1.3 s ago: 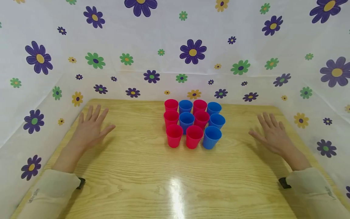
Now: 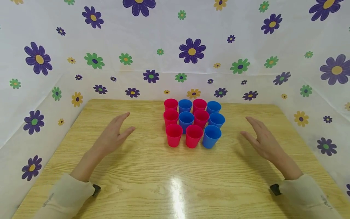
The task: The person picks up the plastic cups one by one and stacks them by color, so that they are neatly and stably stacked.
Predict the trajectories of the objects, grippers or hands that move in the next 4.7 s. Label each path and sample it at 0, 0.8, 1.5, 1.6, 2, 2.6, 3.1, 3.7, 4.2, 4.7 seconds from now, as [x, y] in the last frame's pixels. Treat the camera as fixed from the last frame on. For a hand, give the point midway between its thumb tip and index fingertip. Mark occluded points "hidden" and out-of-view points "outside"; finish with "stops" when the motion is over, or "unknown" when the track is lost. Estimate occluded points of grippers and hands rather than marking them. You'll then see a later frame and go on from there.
red plastic cup: [174, 135] [174, 135] [174, 135] [174, 135] [174, 135] [174, 135] [173, 135] [162, 134] [153, 133] [150, 132]
red plastic cup: [194, 136] [194, 136] [194, 136] [194, 136] [194, 136] [193, 136] [192, 136] [191, 132] [189, 130] [184, 129]
left hand: [134, 120] [153, 125] [166, 127] [167, 128] [172, 129] [176, 129] [175, 130] [165, 130] [156, 127] [153, 127]
right hand: [242, 124] [230, 127] [213, 128] [210, 128] [200, 129] [195, 132] [193, 133] [191, 130] [190, 128] [184, 125]

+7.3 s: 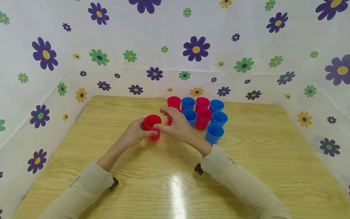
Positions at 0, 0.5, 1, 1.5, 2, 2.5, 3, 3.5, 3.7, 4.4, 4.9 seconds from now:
red plastic cup: [203, 119] [203, 119] [203, 119] [203, 119] [203, 119] [203, 118] [202, 117] [203, 116] [204, 117] [203, 119] [197, 127]
right hand: [159, 117] [183, 113] [205, 109] [208, 111] [206, 113] [205, 114] [204, 114] [204, 113] [205, 114] [203, 117] [196, 124]

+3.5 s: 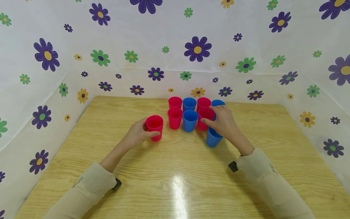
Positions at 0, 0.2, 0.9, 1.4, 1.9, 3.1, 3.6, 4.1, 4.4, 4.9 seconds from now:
red plastic cup: [205, 118] [205, 118] [204, 121] [197, 129] [188, 133] [160, 113] [156, 110] [155, 114] [154, 120] [154, 120]
right hand: [206, 114] [206, 114] [204, 117] [197, 125] [189, 128] [161, 107] [158, 104] [156, 110] [160, 113] [167, 110]

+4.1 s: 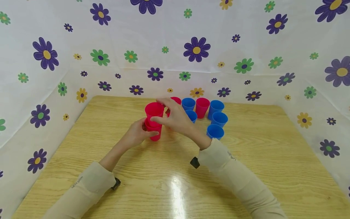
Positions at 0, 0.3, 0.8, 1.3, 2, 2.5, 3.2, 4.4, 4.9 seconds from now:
red plastic cup: [202, 108] [202, 108] [202, 108] [202, 108] [202, 108] [202, 108] [202, 106] [206, 108] [209, 107]
right hand: [156, 110] [160, 112] [167, 110] [186, 102] [204, 97] [204, 100] [202, 103] [205, 105] [208, 105]

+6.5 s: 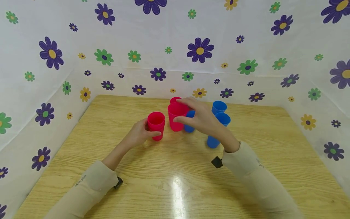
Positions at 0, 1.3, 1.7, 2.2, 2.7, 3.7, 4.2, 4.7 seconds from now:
red plastic cup: [177, 116] [157, 109] [156, 116] stops
right hand: [177, 110] [157, 105] [167, 105] [179, 104] [179, 110] [177, 114] [177, 114] [178, 117]

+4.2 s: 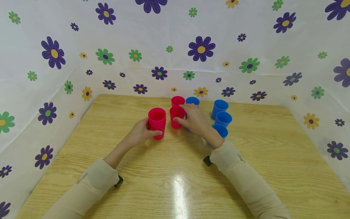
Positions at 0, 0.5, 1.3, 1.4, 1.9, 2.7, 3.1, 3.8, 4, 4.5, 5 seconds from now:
red plastic cup: [177, 117] [178, 121] [186, 131] [187, 131] [186, 129] [173, 115] [165, 107] [157, 103] [156, 104] [157, 113] [156, 112]
right hand: [178, 113] [180, 116] [187, 126] [188, 126] [187, 124] [174, 109] [165, 99] [158, 97] [158, 98] [159, 105] [171, 100]

